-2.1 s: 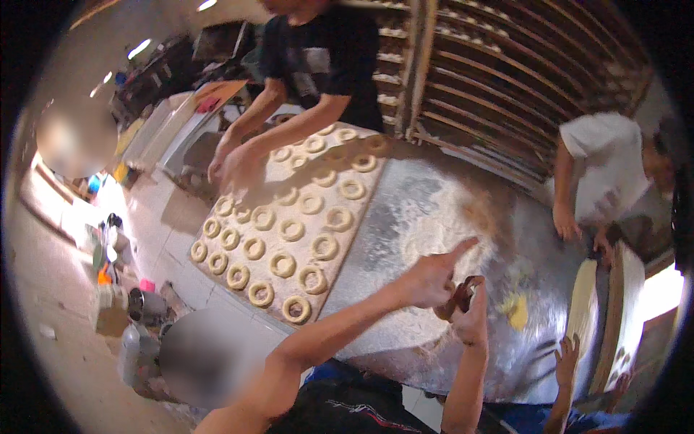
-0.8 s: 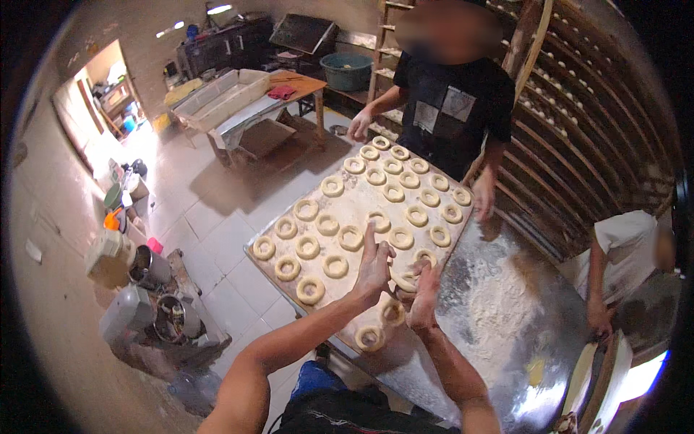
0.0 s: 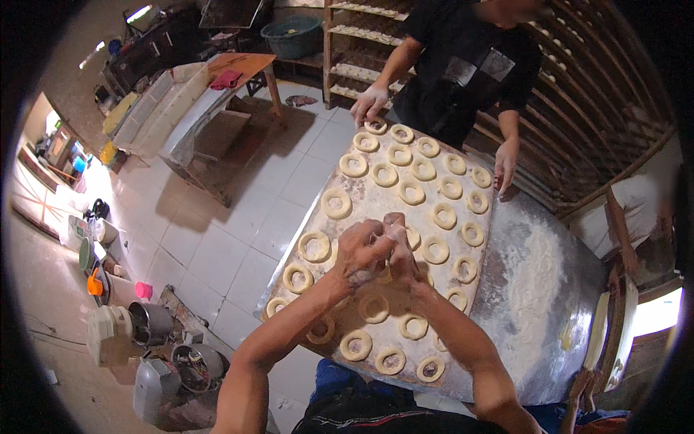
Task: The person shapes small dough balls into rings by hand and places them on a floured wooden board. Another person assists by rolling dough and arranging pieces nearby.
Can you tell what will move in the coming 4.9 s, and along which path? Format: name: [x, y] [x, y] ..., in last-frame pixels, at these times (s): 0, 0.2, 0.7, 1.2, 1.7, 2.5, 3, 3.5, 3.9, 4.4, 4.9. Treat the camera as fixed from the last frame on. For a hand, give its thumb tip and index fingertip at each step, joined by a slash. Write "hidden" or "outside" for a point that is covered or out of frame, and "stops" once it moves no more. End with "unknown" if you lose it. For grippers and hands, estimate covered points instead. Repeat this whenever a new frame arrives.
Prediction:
dough ring: [385, 241] [381, 234] [376, 219] [376, 219] [376, 219] hidden hidden hidden hidden hidden hidden
left hand: [377, 223]/[373, 203] [375, 215]/[368, 190] [359, 187]/[353, 165] [280, 175]/[269, 155] [380, 367]/[385, 342] [382, 407]/[385, 403] [333, 311]/[325, 295] [337, 319]/[325, 308] [343, 318]/[337, 306] [349, 310]/[338, 298] [345, 303]/[336, 291]
right hand: [386, 229]/[384, 228] [386, 225]/[380, 226] [432, 205]/[437, 187] [535, 381]/[532, 377] outside [420, 420]/[431, 410] [450, 305]/[468, 290] [485, 190]/[495, 190] [558, 298]/[548, 298] [524, 353]/[532, 344] [535, 368]/[539, 369]

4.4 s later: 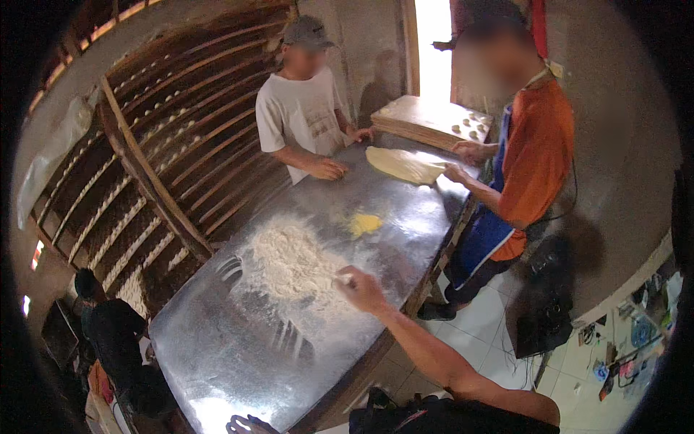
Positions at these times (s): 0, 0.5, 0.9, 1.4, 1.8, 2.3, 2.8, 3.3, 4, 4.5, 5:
left hand: [248, 414]/[236, 417] [241, 414]/[233, 415] [239, 415]/[232, 416] [242, 412]/[232, 410] [236, 413]/[228, 414] [240, 415]/[235, 416] [244, 415]/[239, 414] [244, 413]/[238, 413] [251, 411]/[239, 412] [250, 407]/[243, 409] outside
right hand: [340, 287]/[341, 273] [388, 260]/[398, 252] [381, 264]/[394, 255] [380, 264]/[390, 259] [379, 265]/[390, 259] [383, 264]/[392, 261] [390, 256]/[398, 252] [390, 250]/[398, 246] [388, 243]/[396, 238] [382, 237]/[390, 233] [394, 245]/[400, 241]

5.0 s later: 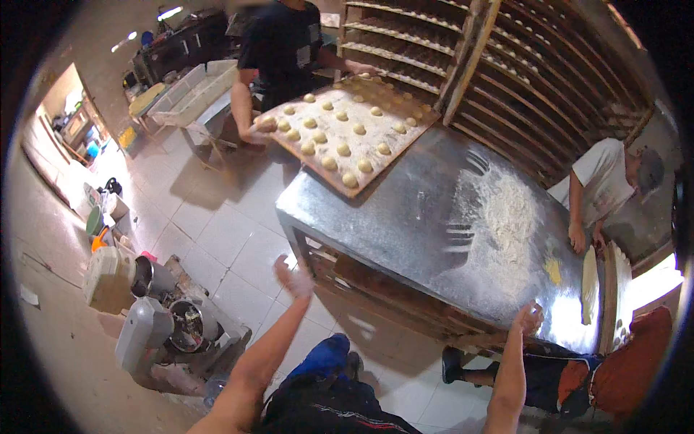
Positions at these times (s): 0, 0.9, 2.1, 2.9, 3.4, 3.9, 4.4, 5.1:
small dough ball: hidden [306, 213] [304, 218] [250, 250] [239, 267] [356, 238] [459, 251] [466, 258]
left hand: [298, 261]/[290, 256] [267, 196]/[264, 193] [309, 207]/[297, 204] [254, 228]/[255, 227] [234, 238]/[235, 242] [374, 242]/[374, 221] [466, 253]/[465, 240] [394, 285]/[389, 291]
right hand: [533, 302]/[535, 307] [533, 314]/[536, 317] [534, 317]/[538, 320] [533, 315]/[538, 320] [532, 314]/[537, 318] [528, 315]/[535, 317] [527, 305]/[533, 307] [474, 253]/[475, 249]

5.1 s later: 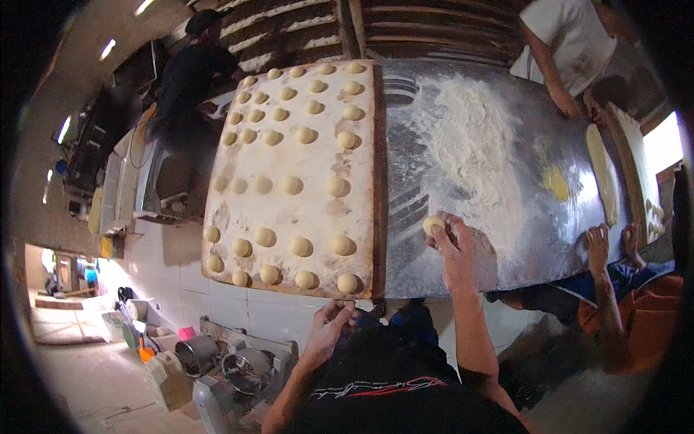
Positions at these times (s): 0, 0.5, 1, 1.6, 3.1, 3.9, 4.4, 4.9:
small dough ball: [434, 226] [516, 190] [513, 182] [435, 185] hidden [312, 192] stops
left hand: [355, 308]/[356, 310] [372, 314]/[370, 314] [393, 325]/[388, 322] [345, 351]/[343, 345] [197, 255]/[211, 252] [208, 330]/[219, 317] [207, 330]/[215, 316] [119, 284]/[121, 263]
right hand: [435, 229]/[437, 217] [515, 193]/[524, 182] [515, 185]/[520, 166] [435, 190]/[441, 168] [380, 192]/[386, 176] [469, 350]/[464, 336] [481, 364]/[476, 350] [473, 249]/[464, 234]

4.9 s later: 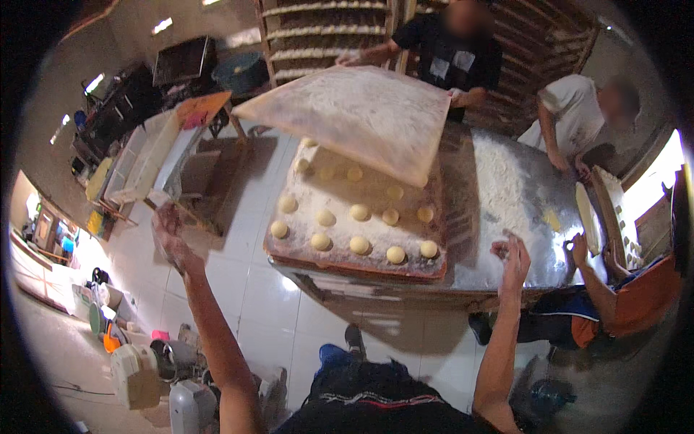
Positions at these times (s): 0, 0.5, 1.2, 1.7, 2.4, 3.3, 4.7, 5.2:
flattened dough piece: [287, 204] [287, 204] [287, 204] [287, 204] [287, 204] [382, 193] [505, 215] [515, 222]
flattened dough piece: [280, 229] [280, 229] [280, 229] [280, 229] [280, 229] [292, 231] [507, 253] [507, 253]
left hand: [163, 224]/[164, 209] [307, 194]/[308, 180] [357, 196]/[352, 176] [323, 222]/[317, 198] [286, 359]/[282, 356] [307, 229]/[298, 219] [496, 206]/[473, 190] [495, 213]/[479, 198]
right hand: [512, 239]/[503, 233] [416, 193]/[421, 178] [375, 192]/[381, 168] [405, 223]/[412, 198] [507, 196]/[504, 188] [385, 199]/[386, 182] [503, 223]/[507, 202] [523, 212]/[512, 210]

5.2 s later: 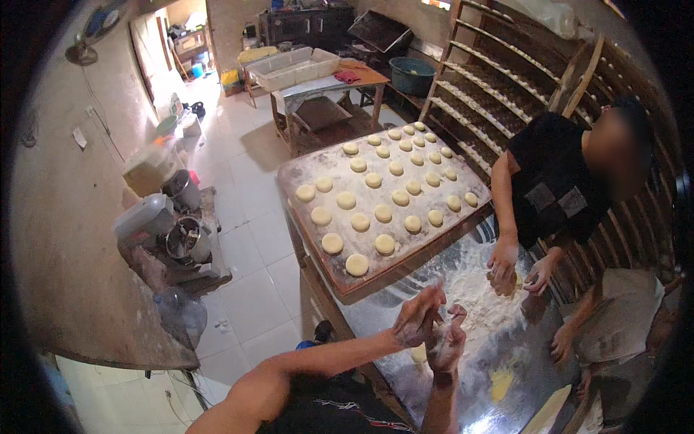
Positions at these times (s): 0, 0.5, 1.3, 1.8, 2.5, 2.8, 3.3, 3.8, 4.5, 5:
flattened dough piece: [442, 320] [427, 315] [354, 235] [296, 172] stops
flattened dough piece: [323, 184] [323, 184] [323, 184] [331, 186] [344, 188] [440, 325] [445, 336] stops
flattened dough piece: [306, 192] [306, 192] [306, 192] [306, 192] [310, 194] [449, 292] [465, 309] [455, 286] [441, 292] [406, 268]
left hand: [435, 296]/[431, 265] [433, 290]/[423, 251] [344, 209]/[349, 192] [291, 160]/[287, 153] [314, 198]/[307, 196] [448, 303]/[452, 288] [462, 316]/[467, 305] [448, 287]/[469, 253] [435, 272]/[438, 246] [407, 241]/[407, 216]
right hand: [457, 319]/[453, 310] [479, 310]/[445, 300] [362, 218]/[354, 225] [296, 164]/[302, 159] [341, 193]/[352, 189] [437, 329]/[456, 322] [462, 319]/[468, 313] [455, 296]/[469, 285] [468, 293]/[447, 287] [446, 261]/[413, 255]

